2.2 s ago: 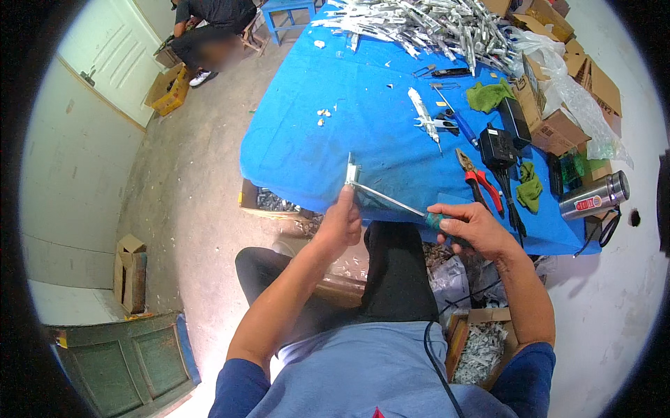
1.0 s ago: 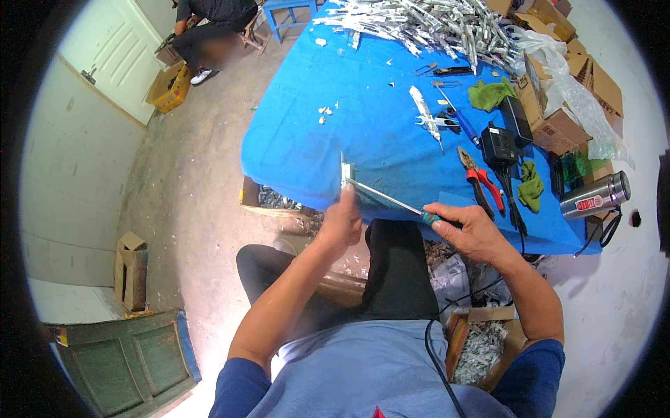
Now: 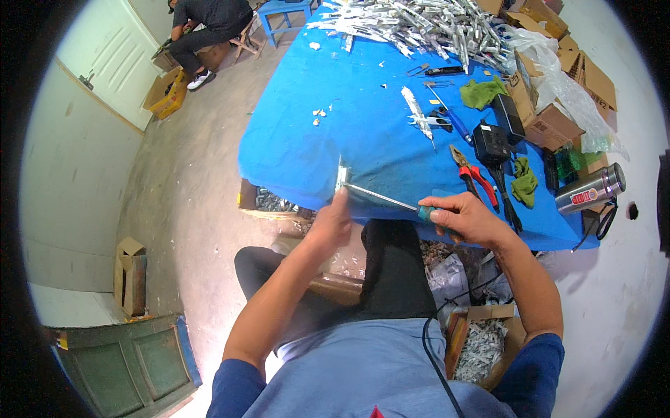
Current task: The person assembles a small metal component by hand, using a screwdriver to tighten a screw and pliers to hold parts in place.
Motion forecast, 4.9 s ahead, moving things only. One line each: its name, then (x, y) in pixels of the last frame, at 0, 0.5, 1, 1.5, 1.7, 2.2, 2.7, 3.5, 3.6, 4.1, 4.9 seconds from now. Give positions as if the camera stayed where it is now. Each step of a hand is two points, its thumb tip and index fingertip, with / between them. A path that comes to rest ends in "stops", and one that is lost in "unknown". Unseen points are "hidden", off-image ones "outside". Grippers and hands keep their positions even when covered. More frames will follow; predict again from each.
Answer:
green-handled screwdriver: (408, 207) (401, 209) (407, 202) (402, 210) (406, 211) (405, 219) (420, 235) (425, 240) (425, 240) (422, 241) (416, 239)
long silver metal component: (341, 183) (339, 182) (343, 181) (340, 185) (344, 185) (343, 187) (344, 191) (361, 202) (359, 201) (357, 195) (357, 191)
left hand: (342, 186)/(335, 218) (343, 187)/(340, 218) (345, 186)/(338, 216) (343, 188)/(335, 217) (344, 190)/(338, 218) (338, 191)/(335, 222) (336, 194)/(335, 223) (370, 209)/(361, 223) (367, 206)/(357, 225) (359, 199)/(349, 227) (348, 198)/(351, 227)
right hand: (433, 216)/(421, 207) (423, 229)/(415, 210) (428, 214)/(418, 201) (423, 222)/(413, 208) (427, 224)/(417, 211) (423, 237)/(418, 217) (437, 253)/(430, 239) (446, 260)/(439, 244) (446, 261)/(439, 246) (443, 262)/(437, 246) (437, 260)/(430, 244)

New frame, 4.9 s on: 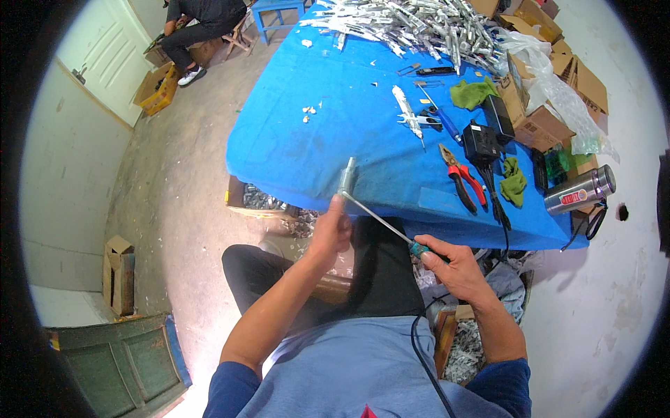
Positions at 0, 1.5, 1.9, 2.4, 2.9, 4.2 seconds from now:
green-handled screwdriver: (403, 236) (415, 229) (379, 187) (360, 172) (332, 182) (430, 222)
long silver metal component: (344, 188) (356, 196) (357, 206) (362, 215) (362, 203) (357, 188)
left hand: (335, 195)/(338, 224) (343, 198)/(344, 226) (346, 208)/(353, 237) (348, 213)/(371, 246) (303, 194)/(329, 221) (329, 195)/(342, 214)
right hand: (425, 257)/(418, 241) (431, 257)/(428, 240) (374, 217)/(377, 211) (365, 209)/(366, 198) (366, 201)/(360, 200) (454, 246)/(447, 221)

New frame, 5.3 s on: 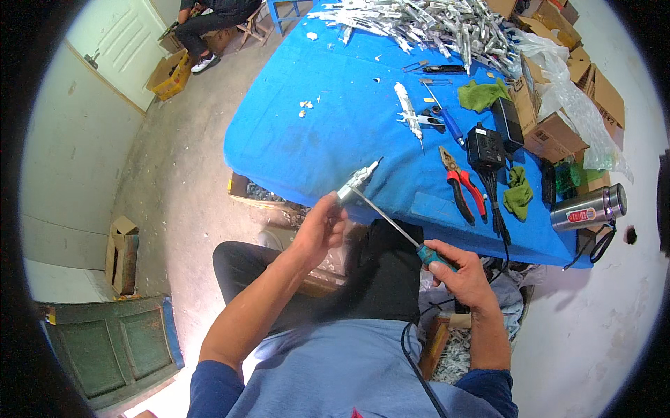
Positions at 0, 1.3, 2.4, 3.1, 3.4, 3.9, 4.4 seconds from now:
green-handled screwdriver: (410, 238) (417, 233) (415, 230) (414, 228) (412, 222) (408, 215) (413, 224)
long silver metal component: (351, 186) (354, 180) (345, 183) (344, 183) stops
left hand: (332, 192)/(341, 215) (356, 194)/(351, 215) (351, 193)/(348, 222) (350, 193)/(343, 225) (350, 189)/(349, 226) (351, 186)/(338, 217) (348, 192)/(336, 224)
right hand: (432, 266)/(426, 245) (440, 260)/(434, 239) (439, 255)/(431, 235) (439, 253)/(431, 231) (437, 247)/(428, 227) (433, 238)/(423, 219) (436, 244)/(428, 226)

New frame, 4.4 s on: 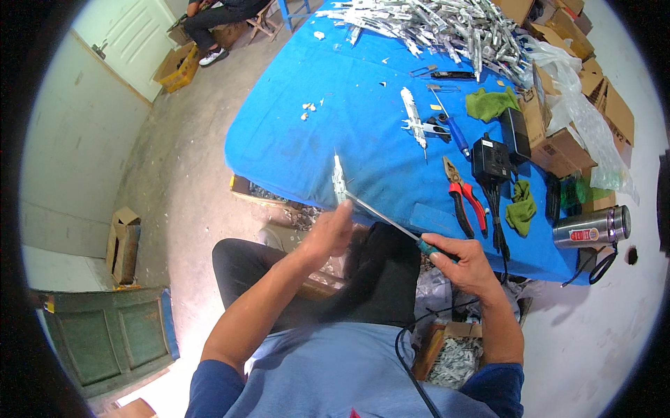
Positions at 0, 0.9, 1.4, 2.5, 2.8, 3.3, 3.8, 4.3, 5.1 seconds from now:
green-handled screwdriver: (411, 235) (412, 226) (415, 213) (396, 242) (402, 233) (404, 230) (406, 227) (406, 222) (390, 243)
left hand: (347, 200)/(333, 231) (347, 200)/(338, 231) (345, 206)/(336, 234) (349, 209)/(339, 224) (347, 211)/(343, 227) (344, 213)/(339, 227) (340, 215)/(338, 228) (343, 211)/(338, 225) (335, 209)/(328, 222)
right hand: (434, 257)/(426, 238) (438, 251)/(427, 228) (446, 226)/(431, 211) (414, 273)/(410, 244) (423, 259)/(414, 234) (426, 245)/(414, 231) (426, 251)/(416, 225) (428, 245)/(417, 219) (409, 270)/(402, 243)

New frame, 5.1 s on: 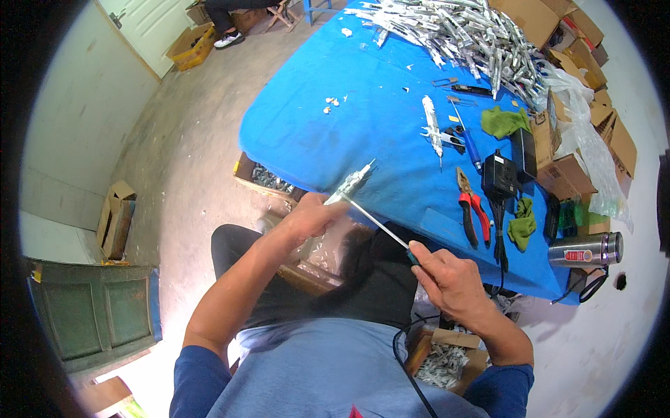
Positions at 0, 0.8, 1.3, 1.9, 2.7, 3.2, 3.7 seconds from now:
green-handled screwdriver: (402, 243) (408, 226) (410, 223) (409, 213) (412, 220) (410, 192) (362, 195)
long silver metal component: (347, 188) (343, 184) (341, 184) (345, 185) (344, 182) (348, 186) (353, 233)
left hand: (348, 205)/(339, 218) (341, 206)/(330, 212) (339, 206)/(328, 212) (341, 207)/(329, 213) (343, 206)/(334, 214) (353, 208)/(348, 219) (369, 259)/(360, 264)
right hand: (417, 272)/(414, 245) (428, 253)/(419, 227) (429, 246)/(419, 221) (441, 238)/(421, 213) (429, 253)/(423, 221) (402, 229)/(408, 215) (360, 234)/(357, 218)

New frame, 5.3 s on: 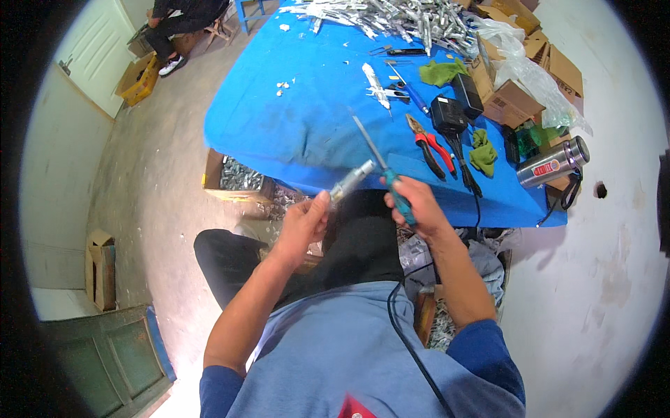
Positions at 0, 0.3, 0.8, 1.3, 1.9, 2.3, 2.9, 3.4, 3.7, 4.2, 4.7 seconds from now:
green-handled screwdriver: (381, 161) (404, 184) (406, 199) (409, 194) (413, 189) (407, 201) (411, 183) (402, 196) (399, 190) (397, 190) (393, 189)
long silver metal component: (341, 188) (332, 171) (339, 164) (341, 166) (342, 169) (342, 172) (347, 166) (331, 163) stops
left hand: (324, 194)/(322, 219) (320, 174)/(317, 195) (326, 169)/(329, 195) (332, 174)/(336, 197) (352, 176)/(343, 196) (353, 185)/(345, 195) (359, 180)/(351, 191) (346, 177)/(335, 186) (345, 177)/(334, 187) (343, 178)/(337, 193) (337, 178)/(332, 193)
right hand: (391, 185)/(380, 186) (427, 219)/(423, 189) (437, 224)/(427, 199) (438, 219)/(427, 195) (439, 211)/(428, 189) (433, 224)/(420, 203) (429, 211)/(422, 188) (428, 213)/(417, 198) (423, 207)/(413, 191) (423, 207)/(409, 193) (414, 212)/(403, 188)

